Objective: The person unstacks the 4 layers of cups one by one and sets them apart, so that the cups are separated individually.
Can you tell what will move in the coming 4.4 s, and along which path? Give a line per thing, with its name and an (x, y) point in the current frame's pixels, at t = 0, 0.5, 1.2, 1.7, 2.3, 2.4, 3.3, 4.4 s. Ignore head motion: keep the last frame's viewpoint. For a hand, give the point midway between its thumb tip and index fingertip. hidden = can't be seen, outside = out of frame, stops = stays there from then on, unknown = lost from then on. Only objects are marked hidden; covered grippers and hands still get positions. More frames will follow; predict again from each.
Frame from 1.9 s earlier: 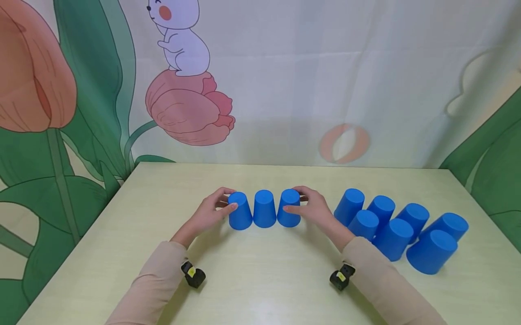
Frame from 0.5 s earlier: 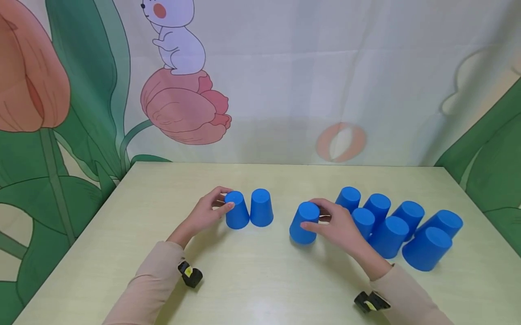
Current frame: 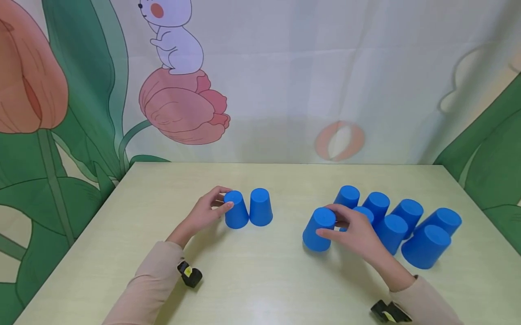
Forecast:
blue plastic cup: (319, 229) (338, 238) (372, 246) (397, 252) (429, 263) (435, 265) (472, 259) (463, 255)
right hand: (315, 213) (334, 222) (366, 228) (391, 233) (420, 242) (427, 242) (466, 235) (470, 221)

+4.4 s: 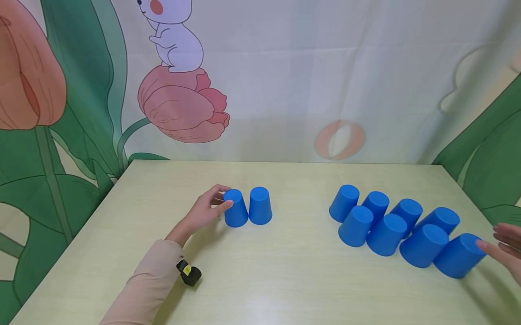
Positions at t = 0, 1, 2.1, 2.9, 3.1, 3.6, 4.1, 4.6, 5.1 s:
blue plastic cup: (260, 205) (260, 205) (260, 205) (260, 205) (260, 205) (260, 206) (266, 208) (281, 213) (300, 214)
right hand: (470, 224) (379, 220) (310, 211) (274, 196) (269, 194) (259, 193) (262, 195) (277, 198) (296, 201)

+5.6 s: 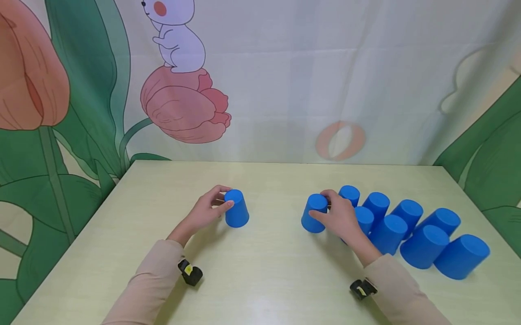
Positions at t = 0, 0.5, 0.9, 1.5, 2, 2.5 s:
blue plastic cup: (236, 208) (236, 208) (236, 208) (242, 208) (271, 222) (291, 227)
left hand: (236, 193) (236, 193) (237, 193) (244, 197) (271, 209) (291, 214)
right hand: (312, 199) (318, 196) stops

